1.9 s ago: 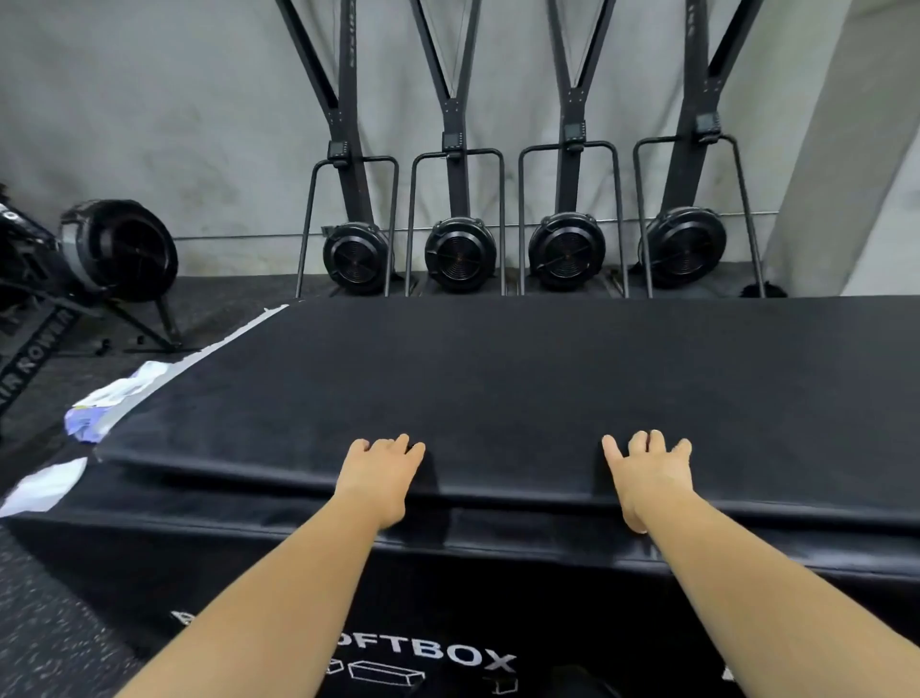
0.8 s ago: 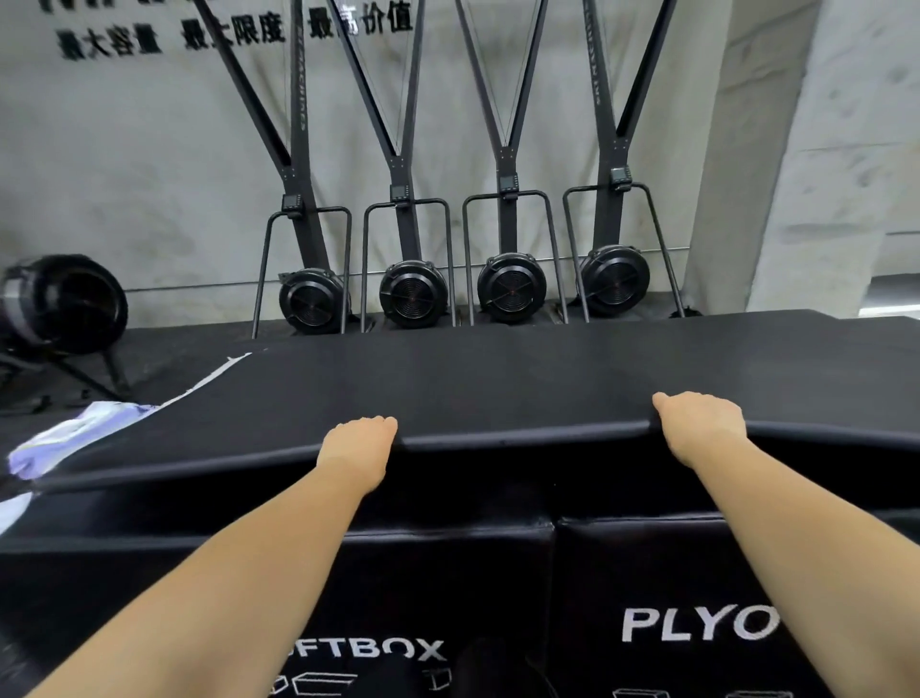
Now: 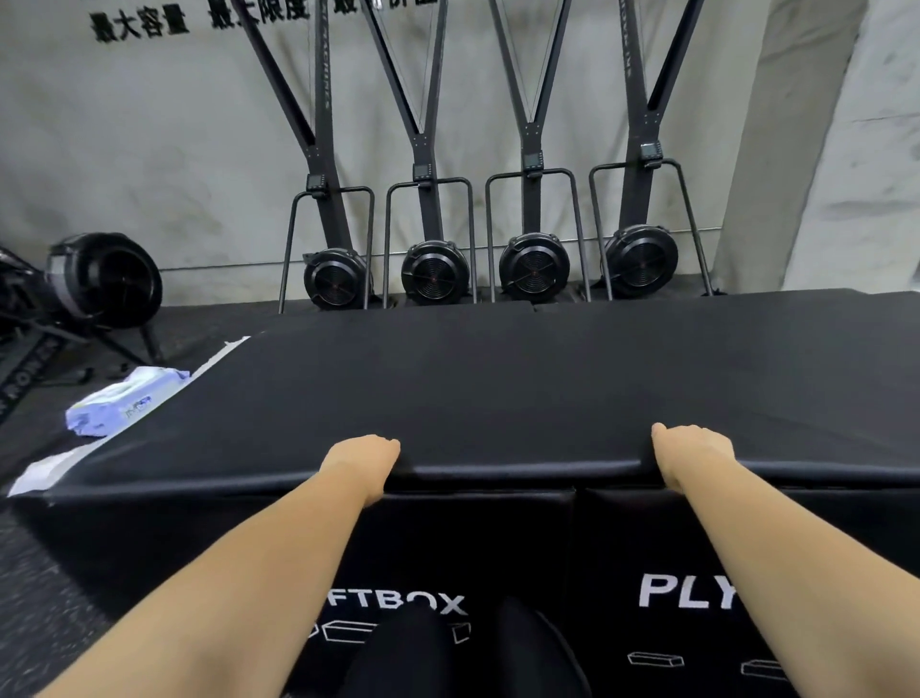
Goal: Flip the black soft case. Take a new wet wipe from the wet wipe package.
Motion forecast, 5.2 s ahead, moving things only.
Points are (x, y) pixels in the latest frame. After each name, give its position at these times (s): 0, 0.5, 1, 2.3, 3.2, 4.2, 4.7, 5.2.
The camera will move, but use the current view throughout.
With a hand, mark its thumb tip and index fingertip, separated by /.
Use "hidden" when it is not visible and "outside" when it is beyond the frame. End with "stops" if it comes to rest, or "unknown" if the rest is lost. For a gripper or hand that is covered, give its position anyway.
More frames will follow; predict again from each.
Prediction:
black soft padded case: (517, 386) (400, 429) stops
left hand: (355, 474)/(385, 449) (389, 479)/(430, 440) (382, 454)/(421, 423) (166, 401)/(188, 388) (101, 399)/(126, 394) (102, 414)/(138, 401) (105, 408)/(134, 398) (109, 406)/(141, 400)
right hand: (689, 468)/(672, 442) (596, 462)/(576, 439) (565, 439)/(550, 433) (243, 377)/(232, 369) (142, 368)/(137, 371) (133, 393)/(126, 387) (144, 383)/(145, 380) (125, 392)/(123, 396)

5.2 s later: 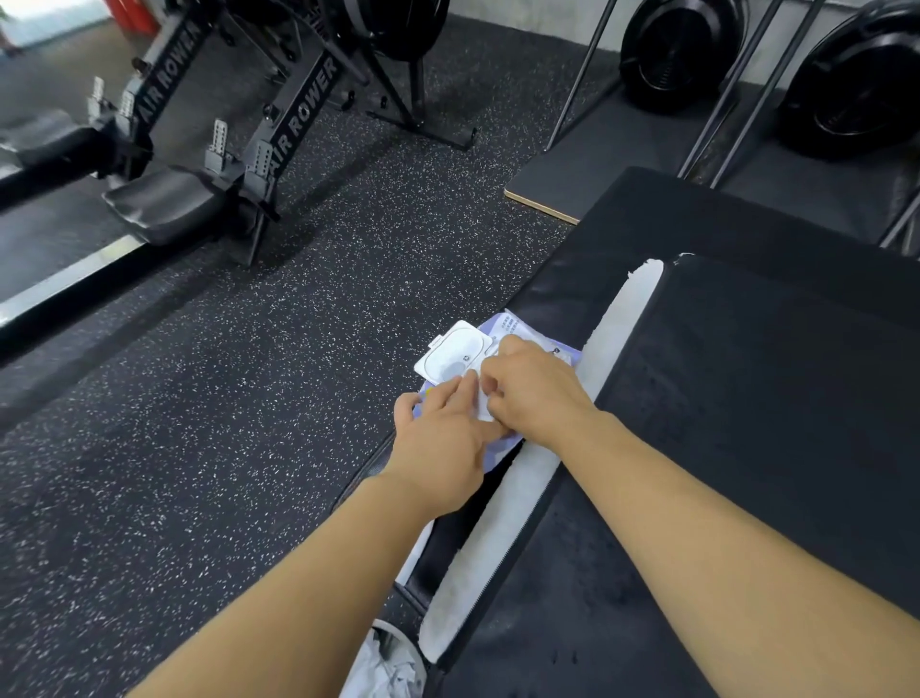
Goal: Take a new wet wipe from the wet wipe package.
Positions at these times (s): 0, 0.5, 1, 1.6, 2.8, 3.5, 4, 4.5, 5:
white wet wipe: hidden hidden hidden hidden (548, 382) (614, 398) (669, 458) (677, 648) outside
left hand: (481, 436)/(524, 432) (476, 440)/(512, 422) (482, 438)/(524, 427) (478, 440)/(515, 429) (512, 420)/(503, 409) (521, 416)/(520, 395) (616, 407)/(603, 433) (667, 575)/(635, 607) outside
right hand: (495, 387)/(488, 387) (525, 374)/(519, 377) (500, 374)/(499, 383) (493, 390)/(483, 383) (584, 355)/(597, 381) (670, 344)/(699, 350) (682, 377)/(739, 384) (755, 548)/(853, 628) outside

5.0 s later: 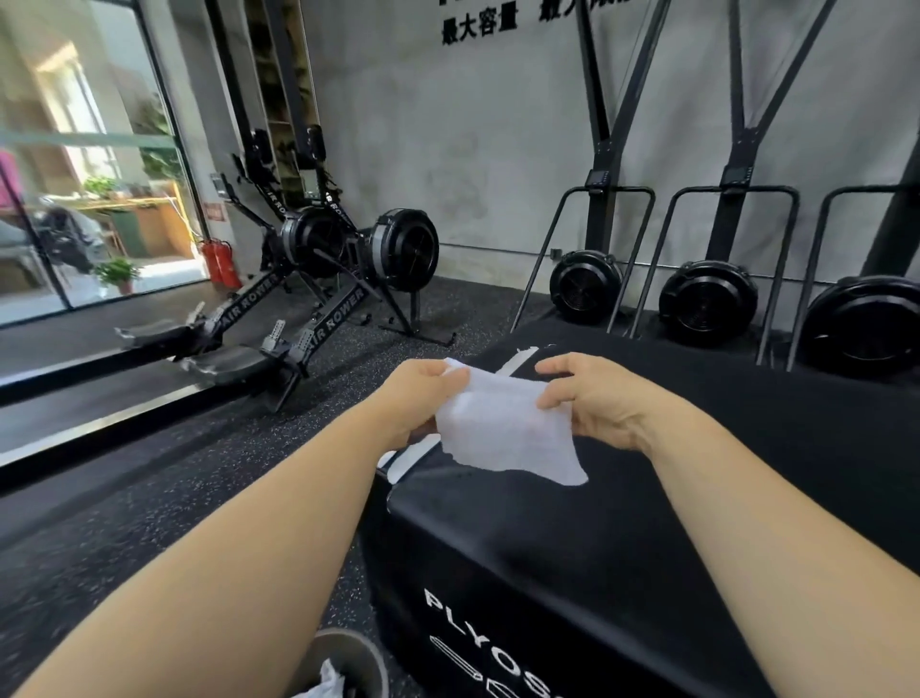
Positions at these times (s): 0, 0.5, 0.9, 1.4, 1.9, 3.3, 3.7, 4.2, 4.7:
white wet wipe: (509, 425) (522, 395) (528, 395) (517, 395) (510, 394) (513, 399) (508, 418) (494, 443) (489, 435)
left hand: (467, 376)/(472, 390) (452, 354)/(476, 412) (494, 378)/(488, 371) (487, 380)/(489, 372) (473, 385)/(482, 377) (488, 375)/(491, 375) (490, 421)/(500, 408) (489, 417)/(482, 422) (453, 430)/(454, 427)
right hand: (536, 407)/(526, 373) (541, 365)/(538, 332) (545, 373)/(536, 350) (523, 366)/(529, 344) (532, 370)/(544, 362) (513, 386)/(516, 387) (517, 404)/(505, 404) (500, 417)/(489, 424) (489, 419)/(497, 409)

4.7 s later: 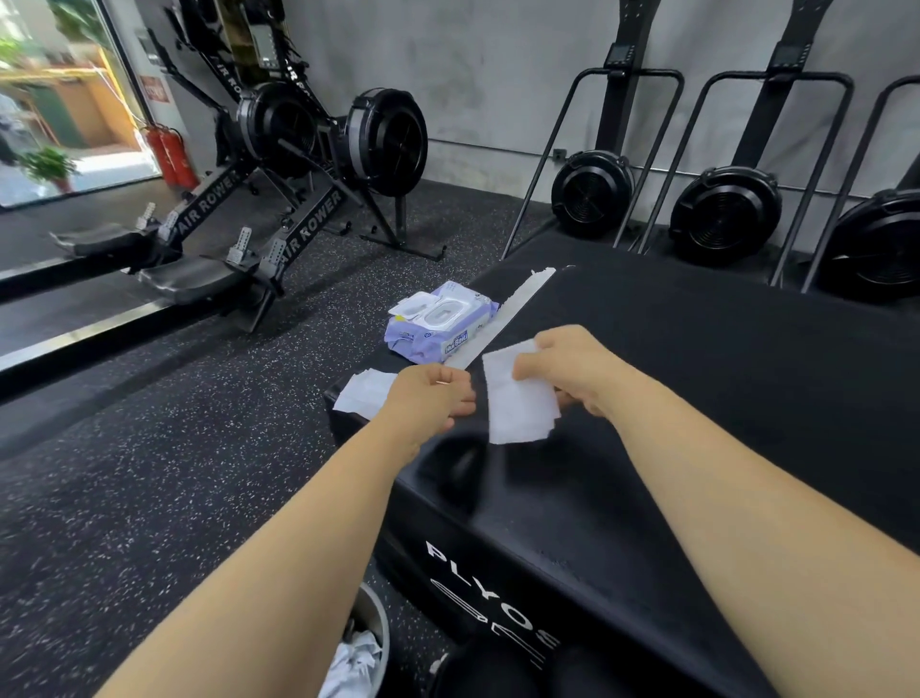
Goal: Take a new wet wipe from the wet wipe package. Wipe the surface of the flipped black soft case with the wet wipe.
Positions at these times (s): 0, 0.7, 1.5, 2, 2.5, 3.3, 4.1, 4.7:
white wet wipe: (517, 394) (447, 450) (452, 467) (433, 461) (440, 463) (508, 457) (540, 452) (484, 398)
left hand: (468, 384)/(469, 380) (389, 430)/(394, 436) (384, 443)/(400, 431) (385, 446)/(385, 423) (383, 449)/(389, 433) (399, 462)/(415, 428) (446, 462)/(436, 435) (444, 464)/(443, 434)
right hand: (517, 372)/(531, 362) (438, 443)/(455, 476) (400, 509)/(428, 445) (397, 501)/(415, 438) (400, 505)/(421, 440) (464, 483)/(491, 430) (502, 474)/(519, 426) (452, 415)/(467, 377)

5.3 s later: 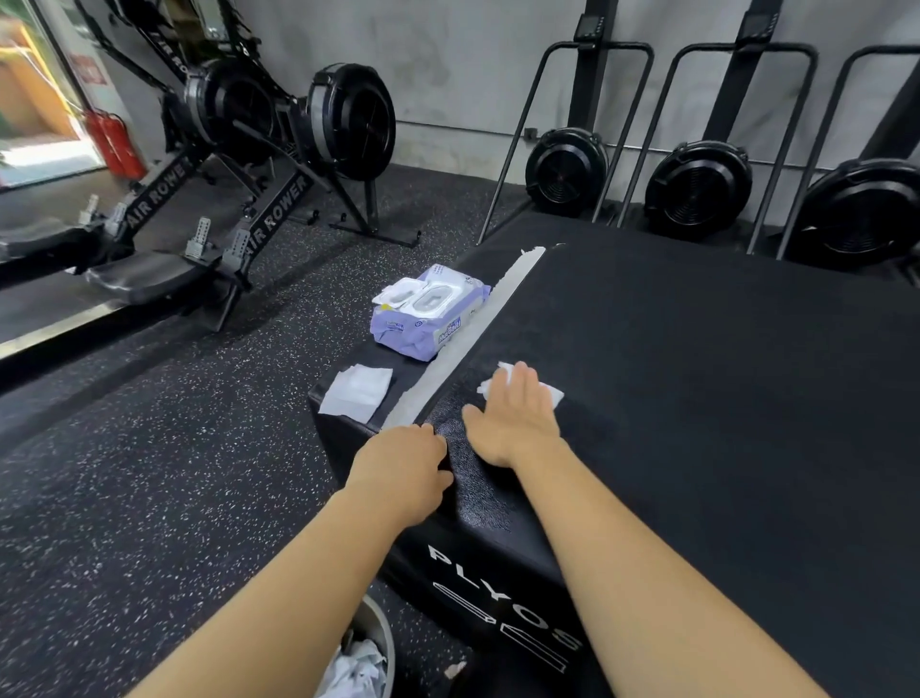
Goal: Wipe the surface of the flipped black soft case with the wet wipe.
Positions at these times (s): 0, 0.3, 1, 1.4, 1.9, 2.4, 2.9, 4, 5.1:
white wet wipe: (519, 386) (491, 366) (516, 365) (548, 362) (547, 350) (545, 347) (564, 341) (552, 321) (559, 304)
left hand: (449, 463)/(443, 429) (447, 464)/(440, 436) (447, 463)/(436, 445) (485, 407)/(458, 400) (508, 425)/(485, 371) (508, 425)/(484, 370) (511, 424)/(483, 381) (510, 425)/(484, 377) (553, 400)/(517, 330)
right hand: (472, 402)/(502, 370) (454, 382)/(475, 347) (469, 375)/(500, 349) (511, 374)/(526, 347) (503, 361)/(531, 335) (514, 358)/(524, 340) (522, 352)/(544, 335) (512, 327)/(535, 317) (522, 311)/(539, 302)

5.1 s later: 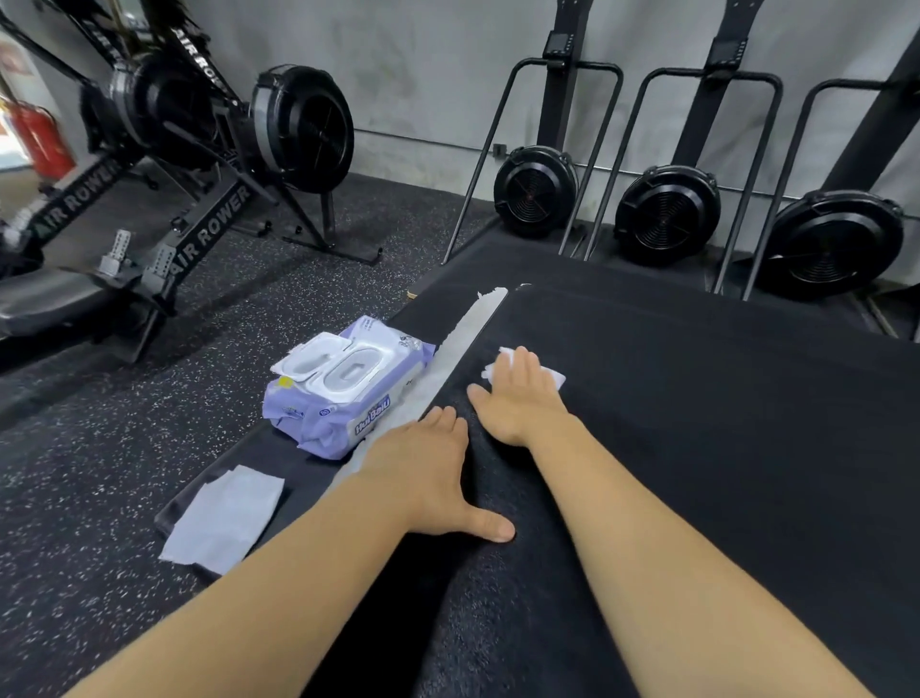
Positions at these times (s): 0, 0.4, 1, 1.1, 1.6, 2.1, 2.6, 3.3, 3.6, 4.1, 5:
white wet wipe: (522, 371) (529, 367) (528, 352) (509, 340) (598, 365) (519, 327) (618, 354) (528, 310) (615, 338) (531, 300) (553, 290)
left hand: (510, 531)/(466, 412) (511, 533)/(466, 406) (511, 532)/(465, 417) (509, 533)/(467, 404) (514, 531)/(464, 420) (549, 433)/(511, 349) (546, 420)/(505, 353) (548, 417)/(509, 348) stops
right hand: (475, 382)/(497, 365) (491, 382)/(508, 359) (477, 358)/(510, 342) (459, 345)/(491, 323) (561, 375)/(576, 352) (477, 329)/(496, 326) (596, 364)/(596, 369) (500, 319)/(513, 303) (583, 348)/(593, 335) (495, 302)/(518, 289) (516, 291)/(535, 286)

